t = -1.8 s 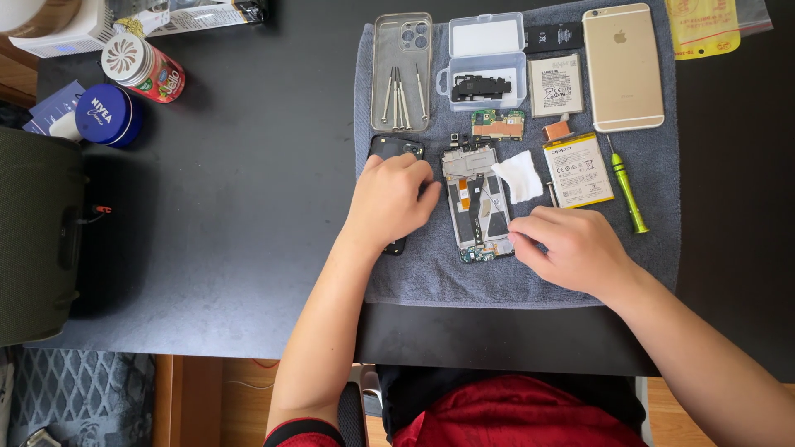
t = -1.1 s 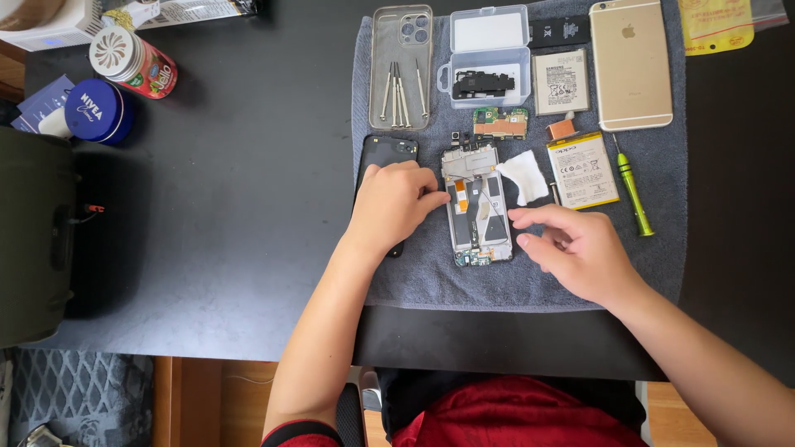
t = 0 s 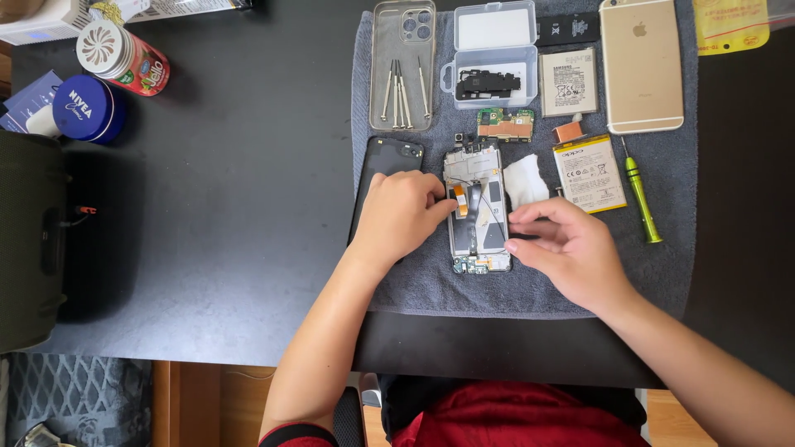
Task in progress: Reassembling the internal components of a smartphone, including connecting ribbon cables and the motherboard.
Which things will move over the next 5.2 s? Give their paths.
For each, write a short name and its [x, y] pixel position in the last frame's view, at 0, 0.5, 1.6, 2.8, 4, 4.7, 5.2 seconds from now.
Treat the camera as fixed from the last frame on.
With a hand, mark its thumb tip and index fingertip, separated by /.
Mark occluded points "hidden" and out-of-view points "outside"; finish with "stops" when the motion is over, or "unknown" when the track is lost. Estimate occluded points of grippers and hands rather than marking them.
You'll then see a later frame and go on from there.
open smartphone chassis: [477, 210] [491, 213] [516, 218] [485, 226] [474, 224] stops
left hand: [451, 201]/[443, 196] [456, 204]/[454, 195] [471, 210]/[461, 213] [452, 221]/[438, 227] [444, 219]/[433, 163] stops
right hand: [513, 249]/[522, 222] [528, 244]/[545, 217] [544, 266]/[564, 242] [522, 257]/[528, 238] [523, 223]/[526, 212] [512, 234]/[519, 199] [486, 282]/[478, 266]

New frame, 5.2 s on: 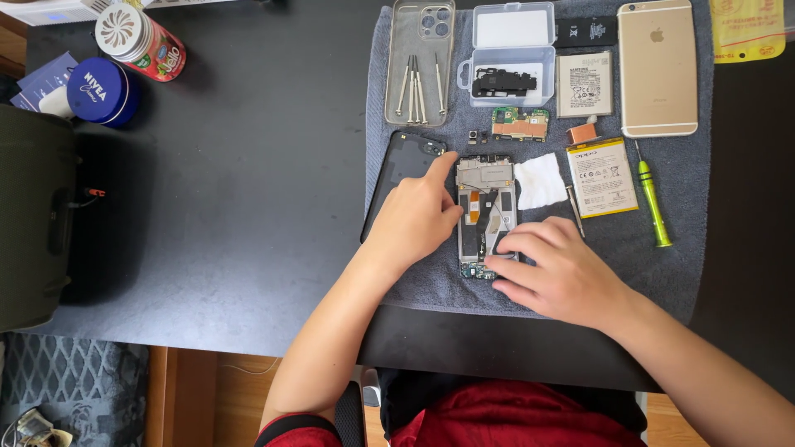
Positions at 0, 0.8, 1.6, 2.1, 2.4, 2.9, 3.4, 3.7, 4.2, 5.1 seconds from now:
black phone back cover: [402, 174] [402, 174] [402, 174] [402, 174] [402, 174] [400, 174] [359, 235] stops
left hand: [452, 210]/[450, 155] [454, 210]/[449, 153] [451, 199]/[449, 193] [451, 189]/[447, 195] [443, 189]/[445, 193] [429, 181]/[432, 182] [428, 181]/[432, 182] [427, 181]/[431, 184] [421, 178]/[416, 185] [424, 181]/[421, 185]
right hand: [496, 279]/[488, 262] [504, 272]/[495, 275] [512, 273]/[502, 275] [552, 227]/[544, 233] [541, 230]/[534, 236] [537, 233]/[530, 235] [537, 233]/[532, 236] [533, 236]/[529, 238] [566, 124]/[567, 132] [520, 89]/[523, 73]

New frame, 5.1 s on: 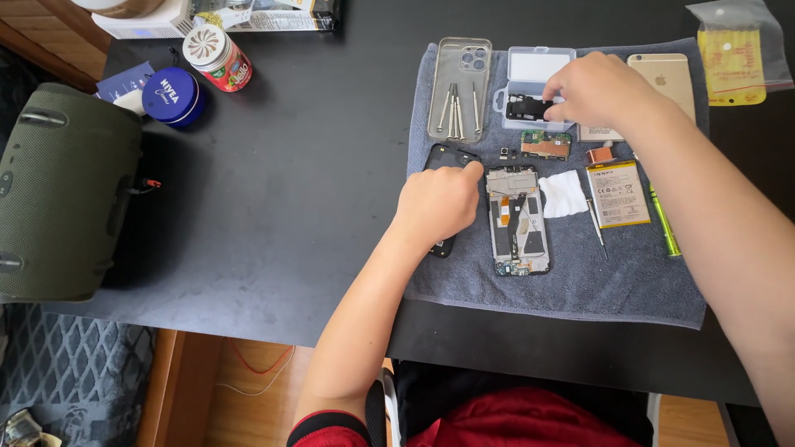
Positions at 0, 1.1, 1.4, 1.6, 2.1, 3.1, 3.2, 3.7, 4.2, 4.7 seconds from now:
small black speaker cover: [533, 108] [552, 226] [555, 223] [552, 223] [560, 229] [556, 221] [554, 224] [566, 264] [529, 264] [524, 267]
left hand: [462, 187]/[460, 190] [536, 234]/[541, 222] [535, 234]/[541, 224] [535, 230]/[542, 220] [530, 236]/[547, 220] [525, 222]/[546, 207] [527, 221]/[545, 208] [548, 255]/[558, 247] [509, 223]/[511, 224] [492, 241]/[492, 246]
right hand: [547, 115]/[549, 103] [566, 224]/[564, 214] [566, 225]/[568, 211] [569, 226]/[570, 226] [586, 226]/[587, 236] [582, 227]/[583, 237] [578, 236]/[578, 239] [558, 255]/[555, 251] [545, 271]/[542, 257] [542, 276]/[536, 262]

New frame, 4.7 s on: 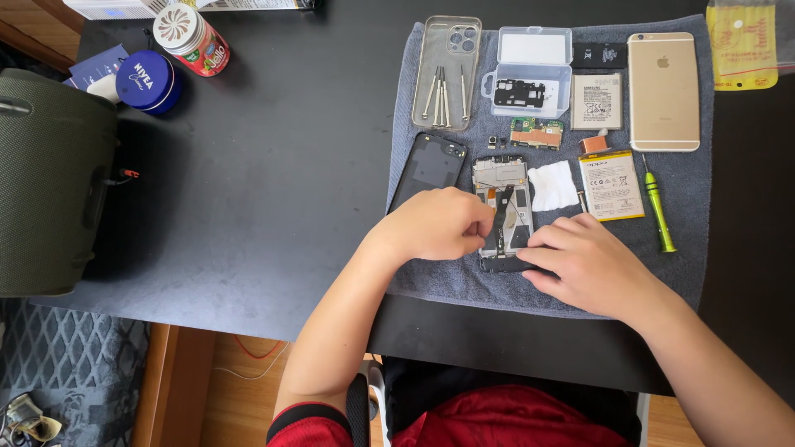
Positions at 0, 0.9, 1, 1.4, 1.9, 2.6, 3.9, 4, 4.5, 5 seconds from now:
left hand: [473, 238]/[473, 243] [500, 245]/[498, 247] [500, 244]/[497, 246] [499, 252]/[497, 247] [496, 247]/[495, 244] [486, 262]/[485, 252] [482, 255]/[479, 259] [482, 254]/[479, 259] [478, 252]/[478, 259] [487, 256]/[478, 260]
right hand: [527, 273]/[521, 258] [528, 272]/[526, 265] [528, 272]/[526, 265] [527, 271]/[524, 264] [526, 271]/[524, 263] [525, 271]/[522, 262] [525, 271]/[532, 268] [525, 271]/[532, 267] [534, 265]/[538, 270] [527, 262]/[540, 270]

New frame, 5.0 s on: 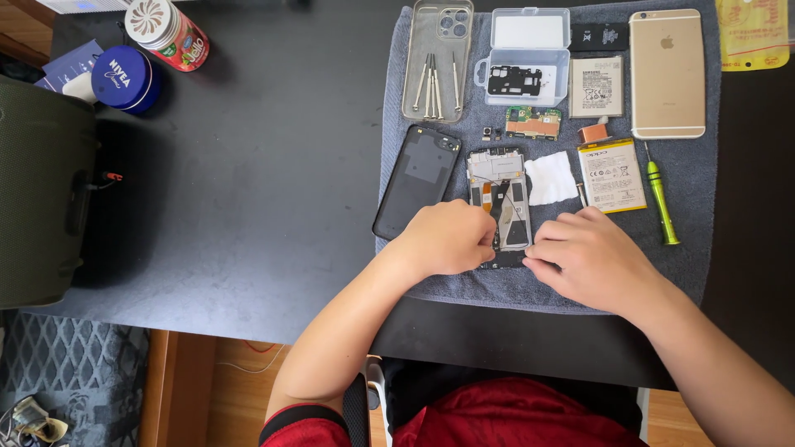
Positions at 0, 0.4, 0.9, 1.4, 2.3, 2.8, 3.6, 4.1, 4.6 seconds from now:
left hand: [485, 252]/[475, 256] [489, 252]/[473, 250] [482, 249]/[465, 245] [486, 251]/[469, 241] [477, 241]/[462, 235] [474, 204]/[460, 206] [459, 188]/[444, 192] [450, 185]/[445, 191] [451, 181]/[444, 185]
right hand: [526, 257]/[539, 265] [527, 263]/[533, 272] [530, 256]/[534, 260] [529, 257]/[536, 264] [534, 259]/[532, 247] [526, 268]/[521, 261] [578, 222]/[567, 224] [597, 192]/[593, 204] [558, 75]/[555, 83]

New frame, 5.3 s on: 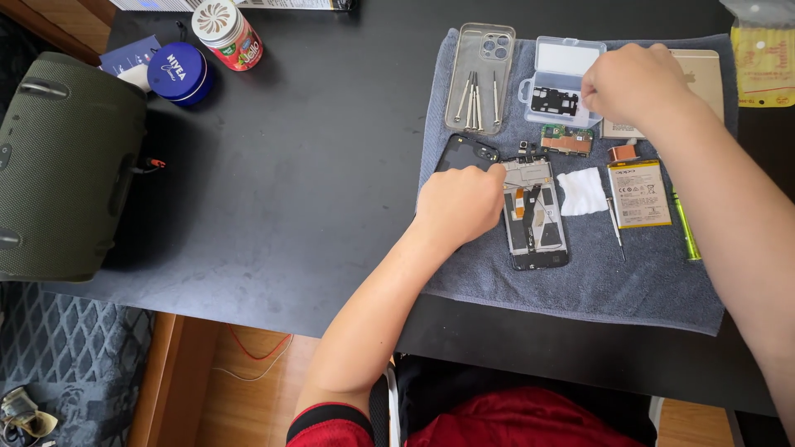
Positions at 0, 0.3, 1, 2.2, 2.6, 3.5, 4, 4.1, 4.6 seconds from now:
thin silver screwdriver: [615, 225] [615, 225] [615, 225] [615, 225] [615, 225] [615, 225] [614, 209] [614, 211] [614, 221]
left hand: [486, 190]/[482, 193] [487, 190]/[483, 192] [489, 188]/[482, 192] [543, 190]/[555, 190] [531, 189]/[543, 190] [519, 185]/[536, 190] [526, 191]/[538, 191] [526, 191]/[539, 190] [515, 190]/[535, 191]
right hand: [595, 94]/[591, 111] [596, 93]/[599, 114] [608, 91]/[606, 101] [547, 188]/[548, 183] [546, 191]/[538, 185] [610, 219]/[606, 209] [610, 217]/[607, 201] [605, 215]/[596, 205] [605, 228]/[614, 217]

